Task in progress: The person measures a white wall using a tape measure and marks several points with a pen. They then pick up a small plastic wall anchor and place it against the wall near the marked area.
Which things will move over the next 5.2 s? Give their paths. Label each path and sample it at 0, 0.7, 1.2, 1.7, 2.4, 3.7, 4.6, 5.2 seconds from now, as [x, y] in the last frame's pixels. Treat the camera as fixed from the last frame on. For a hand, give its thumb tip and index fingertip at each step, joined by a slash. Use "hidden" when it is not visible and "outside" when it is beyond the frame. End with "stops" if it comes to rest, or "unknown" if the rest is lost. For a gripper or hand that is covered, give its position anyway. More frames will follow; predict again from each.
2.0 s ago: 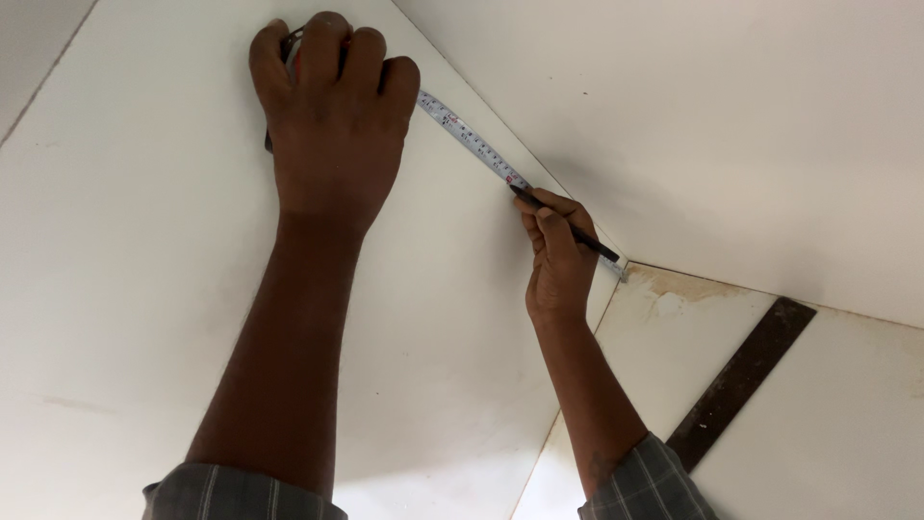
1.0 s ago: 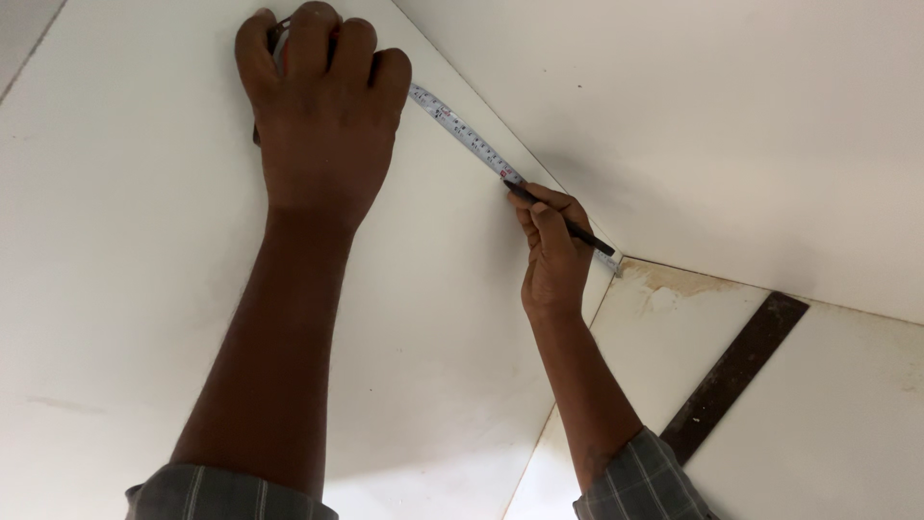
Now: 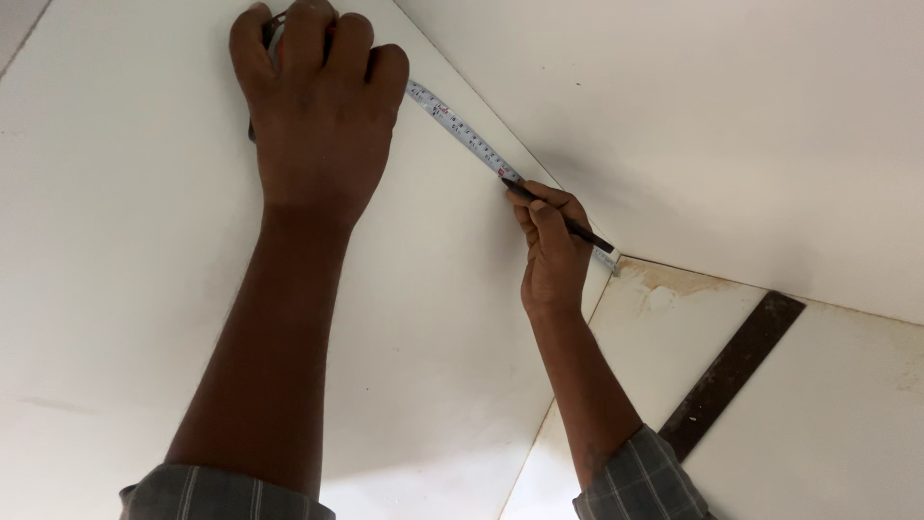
black pen: [557, 215] [570, 228] [567, 230] [567, 230] [563, 231] [560, 231] [569, 229] [560, 224]
left hand: [335, 75]/[352, 97] [337, 78]/[355, 100] [339, 81]/[357, 104] [346, 80]/[358, 101] [350, 82]/[363, 96] [353, 85]/[358, 106] [341, 91]/[352, 116] [343, 90]/[354, 113]
right hand: [542, 201]/[531, 188] [561, 207]/[548, 186] [555, 206]/[545, 184] [554, 207]/[548, 185] [548, 208]/[545, 182] [545, 208]/[540, 183] [555, 206]/[548, 189] [534, 205]/[532, 194]

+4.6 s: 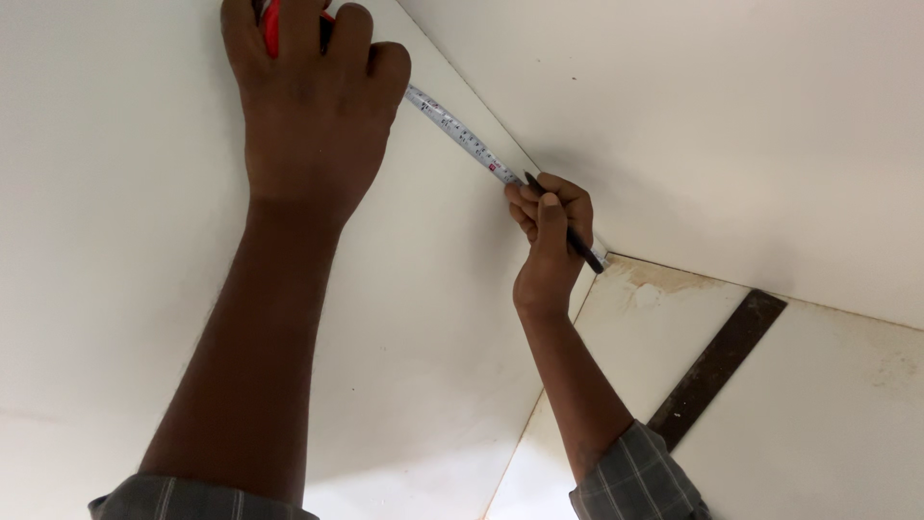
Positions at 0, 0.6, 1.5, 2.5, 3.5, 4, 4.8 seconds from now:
black pen: [563, 222] [554, 217] [545, 210] [540, 204] stops
right hand: [549, 198]/[542, 181] [528, 197]/[525, 186] [530, 195]/[524, 182] [523, 191]/[514, 180] stops

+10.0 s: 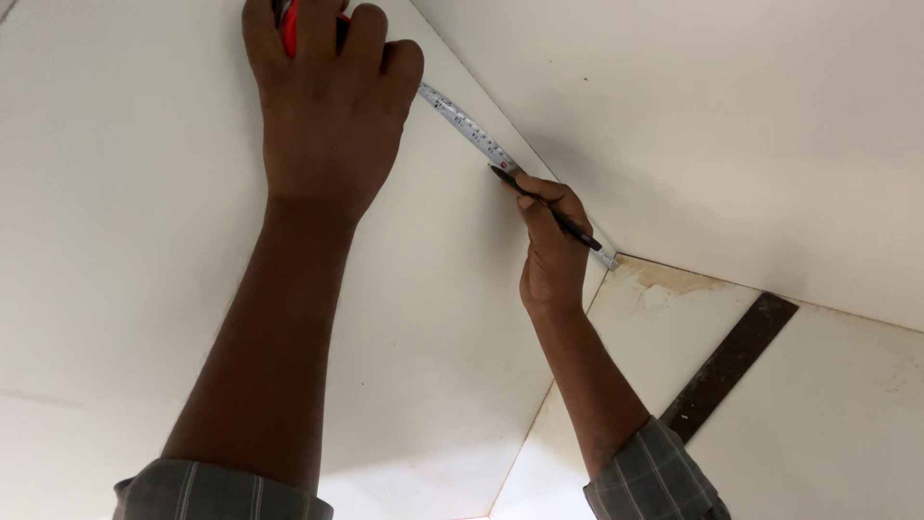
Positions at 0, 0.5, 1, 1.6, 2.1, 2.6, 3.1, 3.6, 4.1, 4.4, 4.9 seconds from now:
red and black tape measure: [452, 114] [451, 117] [429, 155] outside [466, 369] [455, 258] [436, 179] [420, 113] [415, 106] stops
black pen: [546, 207] [592, 202] [543, 270] [549, 484] [605, 404] [593, 353] [590, 252] [604, 234] stops
left hand: [348, 68]/[359, 96] [347, 70]/[357, 93] [346, 143]/[355, 156] outside [544, 459]/[543, 463] [533, 323]/[538, 329] [414, 153]/[404, 114] [381, 108]/[366, 40] [383, 107]/[361, 35] stops
right hand: [526, 198]/[523, 181] [591, 188]/[562, 179] [527, 242]/[500, 261] [492, 476]/[477, 458] [569, 403]/[572, 384] [571, 359]/[577, 340] [557, 265]/[567, 272] [565, 237]/[575, 246] stops

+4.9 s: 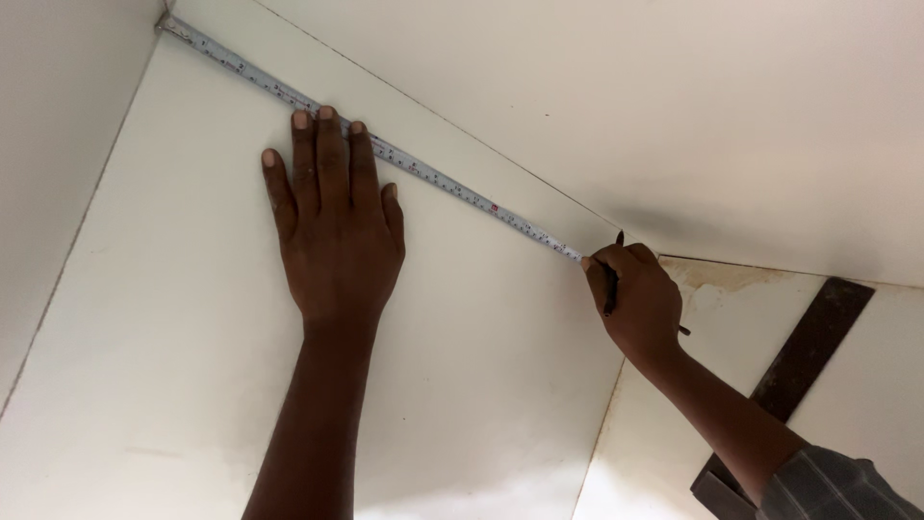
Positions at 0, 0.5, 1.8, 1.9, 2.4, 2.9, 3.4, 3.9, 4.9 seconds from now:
left hand: [385, 180]/[350, 125] [392, 186]/[354, 130] [396, 181]/[354, 131] [396, 180]/[353, 130] [397, 179]/[355, 137] [398, 179]/[355, 136] stops

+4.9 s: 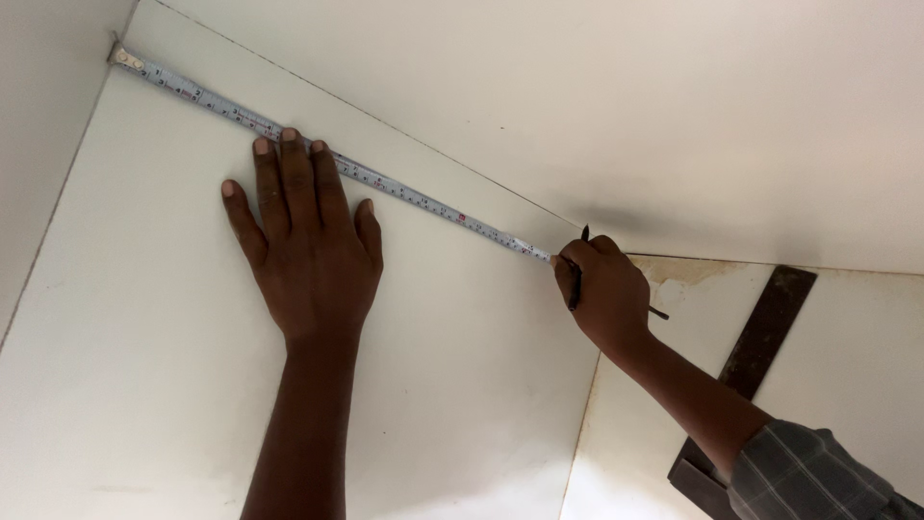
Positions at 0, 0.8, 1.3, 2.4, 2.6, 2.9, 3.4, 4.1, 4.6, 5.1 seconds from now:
black pen: [593, 246] [596, 245] [593, 249] [595, 251] [593, 253] [593, 251] [577, 262] [580, 250] stops

